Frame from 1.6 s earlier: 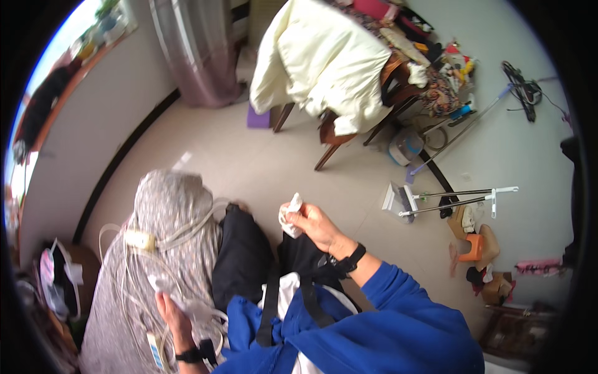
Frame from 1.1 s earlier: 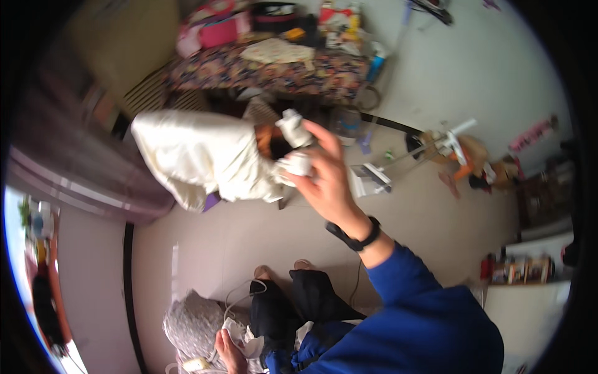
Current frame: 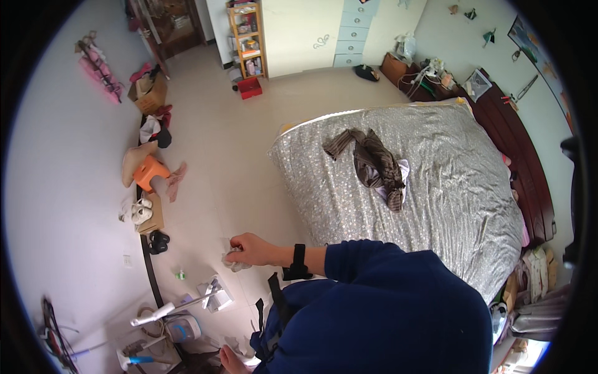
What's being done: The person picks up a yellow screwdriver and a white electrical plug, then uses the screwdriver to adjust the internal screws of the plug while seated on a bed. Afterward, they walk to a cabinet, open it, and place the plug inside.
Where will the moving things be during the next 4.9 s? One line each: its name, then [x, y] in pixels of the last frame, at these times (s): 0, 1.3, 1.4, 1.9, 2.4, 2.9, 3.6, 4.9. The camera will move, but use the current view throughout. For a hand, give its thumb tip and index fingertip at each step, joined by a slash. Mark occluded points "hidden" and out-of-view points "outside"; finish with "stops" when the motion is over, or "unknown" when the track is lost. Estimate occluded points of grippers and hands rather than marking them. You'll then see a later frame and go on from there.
crumpled white tissue wad: [235, 260] [162, 86] [158, 86] [141, 82] [140, 94] [135, 108] hidden hidden
white wipe cloth: hidden [199, 230] [200, 227] [157, 161] hidden hidden [124, 86] [140, 113]
left hand: [221, 345]/[226, 342] [194, 227]/[200, 236] [195, 224]/[201, 232] [150, 160]/[155, 165] [174, 145]/[181, 148] [148, 147]/[152, 151] [126, 91]/[125, 93] [131, 116]/[135, 117]
right hand: [227, 259]/[234, 256] [164, 80]/[162, 83] [159, 80]/[157, 83] [139, 79]/[138, 82] [137, 93]/[138, 96] [132, 106]/[135, 109] [121, 81]/[124, 82] [152, 48]/[149, 53]

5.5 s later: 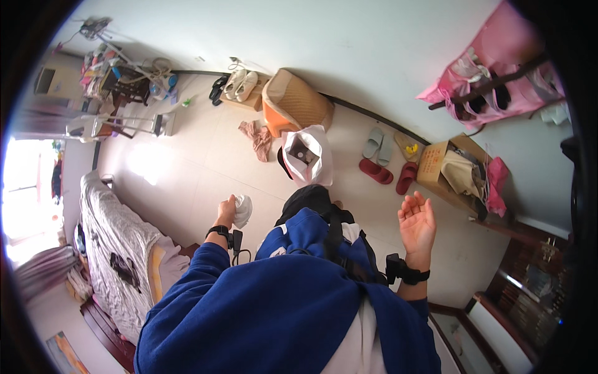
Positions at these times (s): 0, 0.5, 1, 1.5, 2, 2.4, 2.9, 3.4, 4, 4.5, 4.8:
white wipe cloth: [242, 210] [231, 222] [209, 263] [231, 273] [210, 249] [206, 253] [166, 239] [194, 258] [148, 214] [137, 230] [131, 220]
left hand: [233, 194]/[237, 202] [221, 207]/[227, 214] [197, 256]/[205, 260] [217, 270]/[226, 271] [197, 250]/[207, 252] [195, 252]/[204, 254] [159, 242]/[166, 244] [185, 260]/[193, 261] [142, 215]/[147, 221] [132, 229]/[137, 234] [126, 221]/[132, 225]
right hand: [429, 201]/[417, 194] [369, 174]/[358, 172] [246, 153]/[241, 159] [187, 142]/[185, 149] [162, 126]/[162, 133] [144, 139]/[145, 144] [119, 158]/[119, 163] [108, 161]/[109, 166] [126, 120]/[126, 125] [103, 150]/[104, 153] [97, 154]/[98, 157]

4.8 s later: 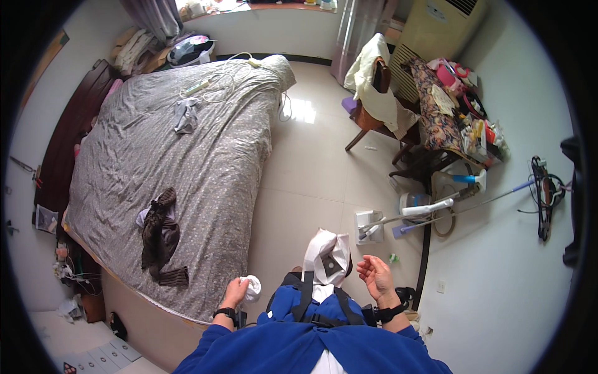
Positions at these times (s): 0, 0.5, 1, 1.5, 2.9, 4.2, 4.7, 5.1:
white wipe cloth: [251, 288] [242, 294] [276, 166] [327, 103] [296, 130] [258, 103] [224, 111] [213, 101]
yellow screwdriver: hidden hidden hidden hidden hidden hidden [437, 118] [378, 105]
left hand: [247, 281]/[243, 283] [233, 285]/[232, 290] [267, 156]/[268, 163] [325, 101]/[323, 102] [294, 125]/[288, 134] [258, 101]/[251, 105] [224, 110]/[221, 113] [212, 104]/[209, 101]
right hand: [372, 258]/[365, 258] [347, 202]/[341, 204] [319, 128]/[319, 136] [329, 108]/[326, 112] [478, 153]/[479, 158] [468, 147]/[467, 154] [441, 119]/[438, 122] [384, 107]/[383, 108]

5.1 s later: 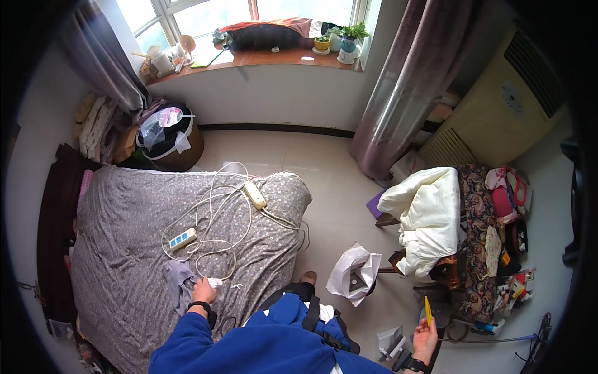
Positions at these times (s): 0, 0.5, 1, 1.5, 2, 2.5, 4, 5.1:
yellow screwdriver: [428, 311] [395, 306] [379, 218] [323, 73] [285, 48] hidden [324, 183] [258, 252]
white electrical plug: [275, 50] [275, 50] [275, 50] [275, 50] [275, 50] hidden [306, 189] [252, 258]
white power strip cord with stripped end: [207, 249] [207, 249] [207, 249] [207, 249] [207, 249] [207, 249] [177, 290] [200, 220]
left hand: [215, 289]/[207, 279] [255, 276]/[252, 278] [257, 227]/[254, 237] [212, 232]/[216, 239] [304, 261]/[312, 266] [311, 210]/[315, 216] [124, 324]/[126, 336] [202, 226]/[198, 222]
right hand: [434, 321]/[432, 317] [388, 318]/[393, 305] [372, 210]/[370, 208] [314, 71]/[312, 75] [278, 52]/[289, 53] [282, 54]/[288, 58] [311, 191]/[314, 188] [248, 261]/[257, 259]

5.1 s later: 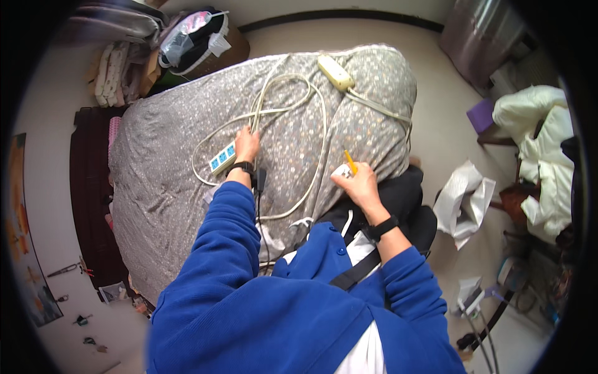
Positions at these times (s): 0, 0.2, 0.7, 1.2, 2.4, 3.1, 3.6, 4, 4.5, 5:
yellow screwdriver: [350, 163] [357, 165] [429, 185] [444, 225] [489, 278] [448, 256] [523, 274] [464, 272] [455, 261] [453, 262]
white power strip cord with stripped end: [254, 126] [252, 135] [307, 243] [407, 290] [423, 256] [432, 263] [428, 258] [426, 259] [425, 261] [423, 264]
left hand: [257, 132]/[250, 127] [255, 130]/[253, 133] [288, 242]/[280, 245] [396, 271]/[408, 254] [416, 240]/[405, 247] [420, 250]/[408, 256] [416, 241]/[405, 254] [414, 240]/[406, 252] [414, 248]/[408, 253] [415, 242]/[405, 258]
right hand: [333, 178]/[347, 174] [338, 175]/[349, 167] [444, 164]/[431, 159] [447, 210]/[440, 204] [492, 262]/[488, 261] [447, 244]/[447, 254] [519, 260]/[520, 266] [451, 259]/[449, 261] [436, 249]/[434, 246] [436, 252]/[432, 255]

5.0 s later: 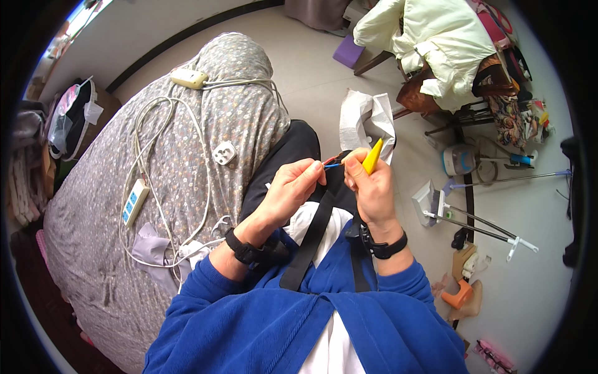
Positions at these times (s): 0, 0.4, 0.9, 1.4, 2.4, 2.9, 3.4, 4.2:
yellow screwdriver: [373, 156] [367, 163] [407, 143] [407, 145] [266, 182] [266, 171] [267, 173] [274, 204]
white electrical plug: [224, 152] [224, 152] [224, 152] [227, 153] [233, 188] [246, 192] [247, 195] [234, 196]
white power strip cord with stripped end: [330, 165] [326, 164] [168, 156] [197, 179] stops
left hand: [319, 163]/[322, 185] [311, 160]/[320, 180] [175, 158]/[175, 154] [236, 161]/[222, 138] [249, 198]/[219, 169] [244, 203]/[233, 185] [232, 191]/[238, 185] [208, 177]/[243, 158]
right hand: [348, 158]/[346, 165] [343, 158]/[347, 164] [390, 139]/[394, 133] [388, 145]/[390, 141] [269, 170]/[258, 174] [264, 180]/[256, 181] [262, 182]/[255, 184] [285, 211]/[277, 191]

